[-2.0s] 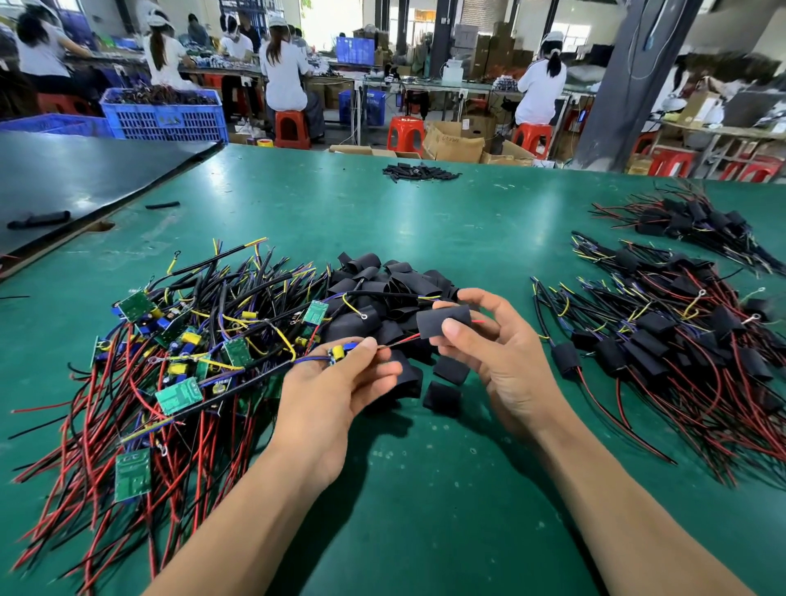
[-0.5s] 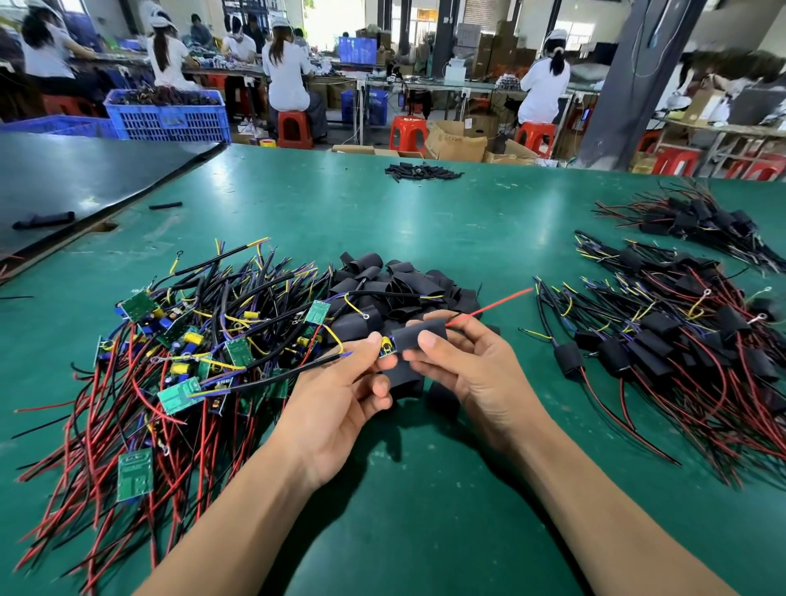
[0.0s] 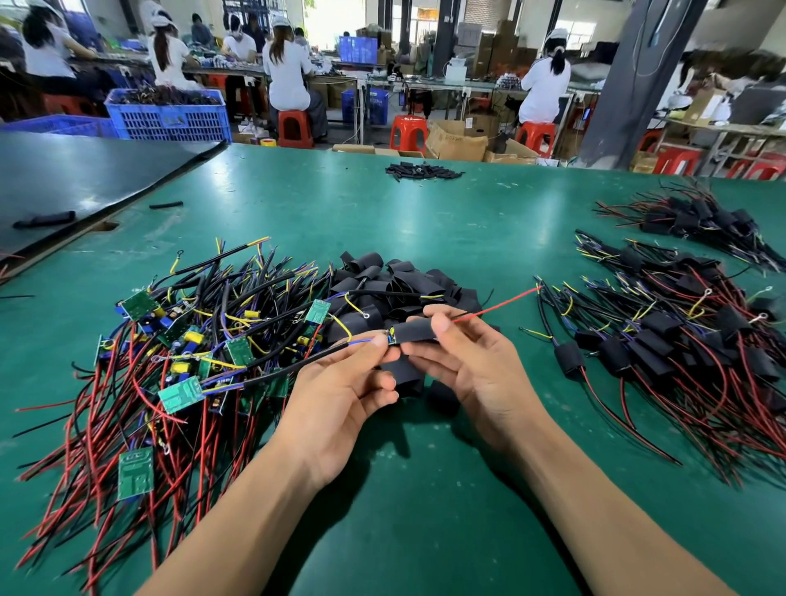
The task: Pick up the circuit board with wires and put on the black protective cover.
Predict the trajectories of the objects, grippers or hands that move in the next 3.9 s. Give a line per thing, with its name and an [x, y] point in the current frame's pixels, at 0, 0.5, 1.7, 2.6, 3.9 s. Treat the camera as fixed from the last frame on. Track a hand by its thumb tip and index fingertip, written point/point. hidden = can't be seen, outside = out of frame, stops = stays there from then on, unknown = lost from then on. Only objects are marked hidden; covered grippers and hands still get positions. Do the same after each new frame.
small circuit board with wires: [403, 333] [403, 341] [533, 303] [553, 358] [553, 358]
black protective sleeve: [414, 331] [406, 340] [533, 303] [553, 358] [553, 358]
small circuit board with wires: [317, 312] [317, 312] [317, 312] [317, 312] [441, 333]
left hand: [388, 340]/[395, 341] [387, 353]/[392, 340] [380, 346]/[388, 341] [345, 341]/[314, 314] [413, 357]/[424, 337]
right hand: [433, 323]/[424, 312] [429, 318]/[406, 315] [540, 301]/[524, 318] [453, 328]/[452, 352] [453, 305]/[446, 327]

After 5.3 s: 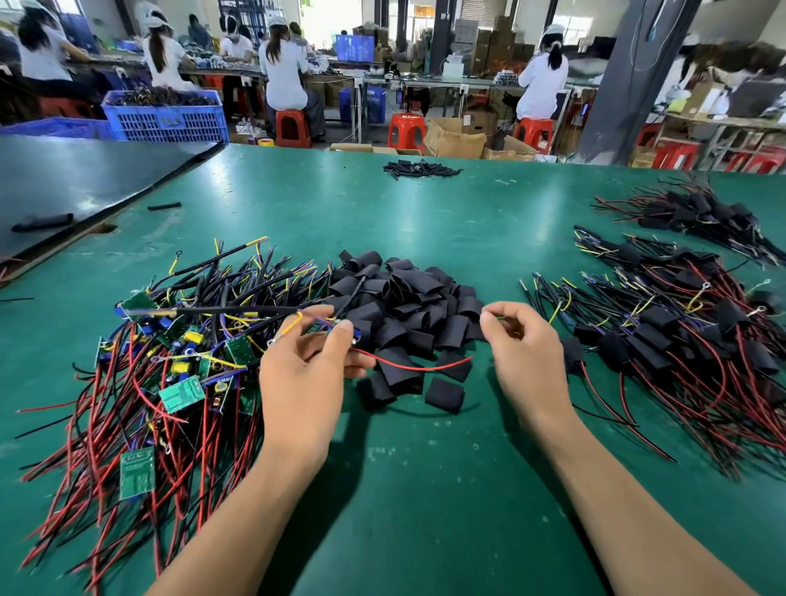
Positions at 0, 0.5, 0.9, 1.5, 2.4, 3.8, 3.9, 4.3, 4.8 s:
small circuit board with wires: [345, 332] [339, 340] [333, 333] [332, 329] [329, 327] [334, 328] [336, 329] [332, 324] [339, 322]
black protective sleeve: [445, 394] [445, 390] [452, 361] [474, 311] [464, 315] [449, 328] [437, 328] [437, 326] [439, 317]
left hand: [343, 324]/[340, 316] [338, 330]/[341, 333] [343, 325]/[335, 324] [340, 323]/[333, 325] [336, 322]/[332, 325] [340, 320]/[332, 320] [337, 318]/[335, 325] [342, 329]/[323, 325] [349, 321]/[338, 331]
right hand: [480, 317]/[479, 319] [428, 411]/[450, 386] [440, 375]/[453, 358] [476, 301]/[474, 301] [469, 299]/[458, 311] [439, 315]/[451, 318] [431, 318]/[443, 317] [432, 324]/[439, 315] [436, 324]/[435, 315]

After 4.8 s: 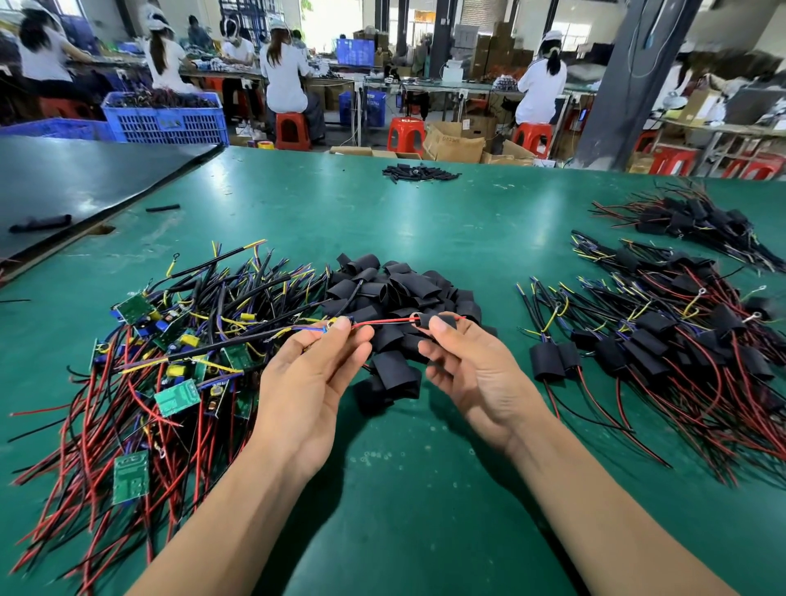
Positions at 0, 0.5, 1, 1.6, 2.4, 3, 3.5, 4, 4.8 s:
small circuit board with wires: [335, 326] [371, 335] [385, 336] [380, 337] [392, 345] [391, 346] [390, 344] [376, 344] [374, 345]
black protective sleeve: [436, 322] [415, 337] [416, 336] [407, 338] [408, 345] [406, 345] [407, 340] [399, 338] [396, 345]
left hand: [345, 325]/[334, 335] [377, 339]/[372, 336] [374, 335]/[381, 335] [370, 330]/[374, 339] [381, 340]/[390, 351] [384, 353]/[376, 347] [391, 356]/[378, 344] [380, 354]/[369, 340] [378, 356]/[368, 343]
right hand: [432, 329]/[432, 320] [410, 345]/[414, 332] [406, 346]/[421, 333] [403, 346]/[409, 338] [402, 330]/[399, 349] [416, 325]/[383, 334] [417, 327]/[395, 324] [394, 351]/[409, 328] [399, 351]/[405, 348]

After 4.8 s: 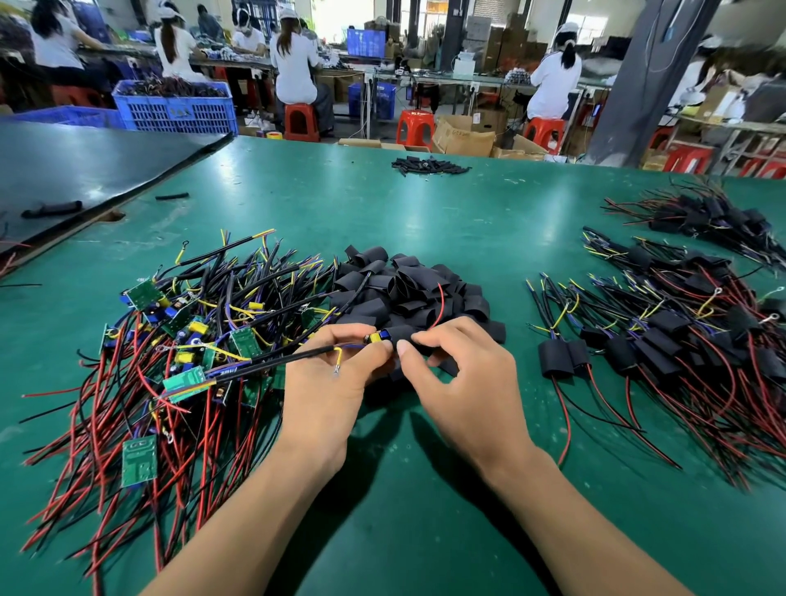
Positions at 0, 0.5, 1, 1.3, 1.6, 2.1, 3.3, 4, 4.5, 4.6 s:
small circuit board with wires: [382, 337] [397, 328] [388, 326] [392, 328] [393, 329] [393, 332] [608, 347] stops
black protective sleeve: [404, 337] [411, 324] [405, 324] [402, 327] [396, 329] [394, 332] [608, 347] stops
left hand: [386, 348]/[376, 335] [393, 336]/[390, 325] [378, 333]/[383, 326] [379, 329]/[388, 324] [386, 335]/[387, 327] [381, 332]/[385, 320] [381, 351]/[392, 352] [359, 349]/[356, 326] [360, 344]/[357, 329] [353, 341]/[348, 322]
right hand: [408, 343]/[413, 340] [429, 314]/[404, 316] [422, 326]/[408, 312] [419, 329]/[404, 309] [406, 336]/[400, 309] [401, 344]/[398, 315] [561, 314]/[521, 318] [471, 332]/[480, 302] [462, 332]/[468, 306] [462, 333]/[467, 306]

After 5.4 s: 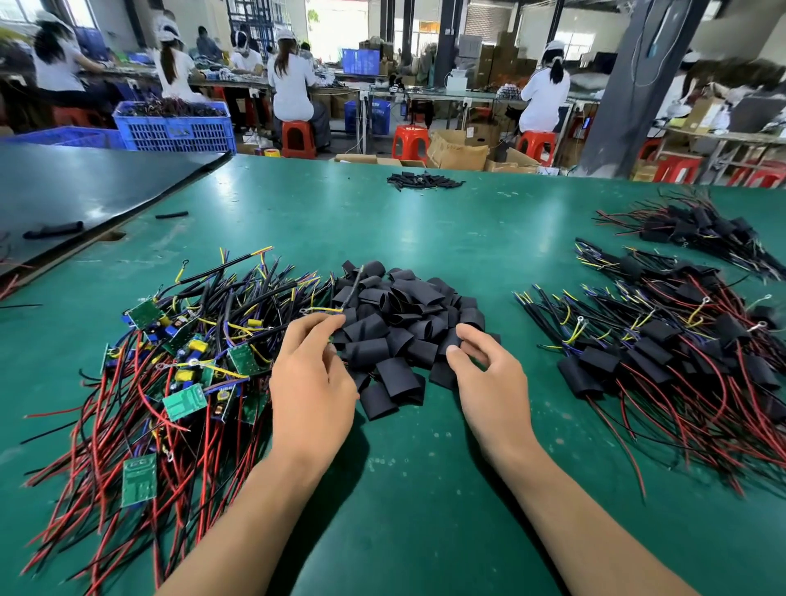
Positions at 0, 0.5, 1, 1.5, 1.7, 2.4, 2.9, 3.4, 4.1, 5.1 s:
small circuit board with wires: [373, 344] [420, 351] [477, 348] [437, 375] [419, 364] [367, 339] [329, 341] [320, 340] [321, 342] [341, 335]
black protective sleeve: [443, 375] [443, 375] [443, 375] [443, 375] [443, 375] [445, 376] [477, 365] [454, 359] [463, 346] [433, 369]
left hand: [325, 352]/[345, 318] [380, 389]/[428, 342] [396, 356]/[405, 360] [447, 396]/[437, 376] [427, 381]/[428, 363] [381, 344]/[348, 283] [342, 341]/[325, 308] [335, 340]/[328, 331] [334, 342]/[329, 333] [345, 329]/[347, 327]
right hand: [450, 348]/[454, 324] [421, 334]/[409, 326] [485, 304]/[462, 301] [428, 322]/[402, 321] [480, 308]/[455, 323] [430, 392]/[446, 361] [462, 375]/[465, 357] [452, 376]/[450, 345] [457, 360]/[456, 331] [426, 383]/[422, 353]

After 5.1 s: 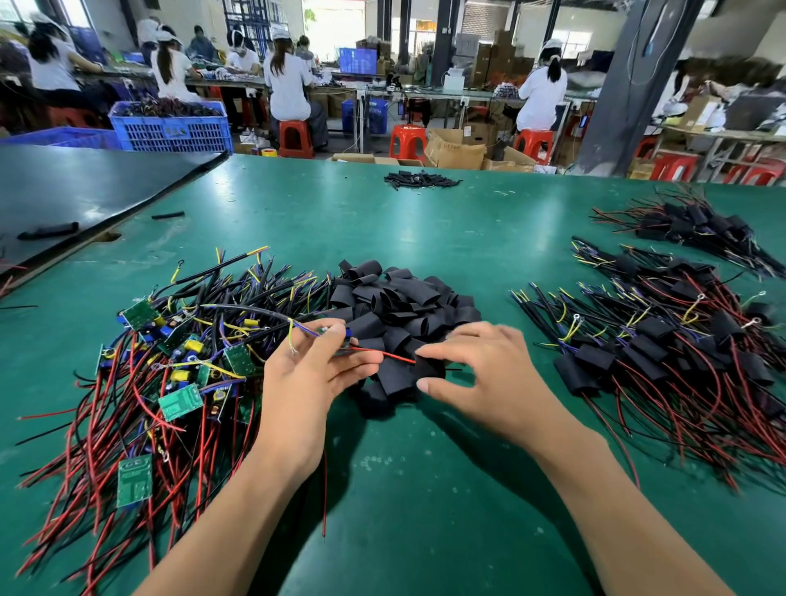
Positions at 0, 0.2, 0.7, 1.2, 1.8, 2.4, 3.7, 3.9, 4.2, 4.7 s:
small circuit board with wires: [336, 334] [352, 336] [375, 348] [371, 346] [371, 347] [362, 338] [368, 349] [362, 345] [371, 336] [396, 341]
black protective sleeve: [429, 367] [419, 364] [397, 364] [390, 362] [399, 349] [388, 336] [392, 348] [385, 347] [393, 338] [409, 336]
left hand: [340, 329]/[342, 326] [346, 326]/[356, 326] [370, 334]/[384, 337] [360, 325]/[383, 337] [364, 334]/[379, 348] [351, 332]/[363, 334] [365, 332]/[372, 344] [357, 327]/[370, 338] [364, 330]/[374, 340] [391, 346]/[391, 355]
right hand: [421, 381]/[417, 351] [412, 377]/[409, 350] [394, 377]/[394, 343] [388, 379]/[389, 343] [399, 363]/[400, 335] [378, 380]/[386, 380] [403, 359]/[402, 327] [395, 362]/[397, 325] [407, 341]/[406, 326] [430, 325]/[413, 328]

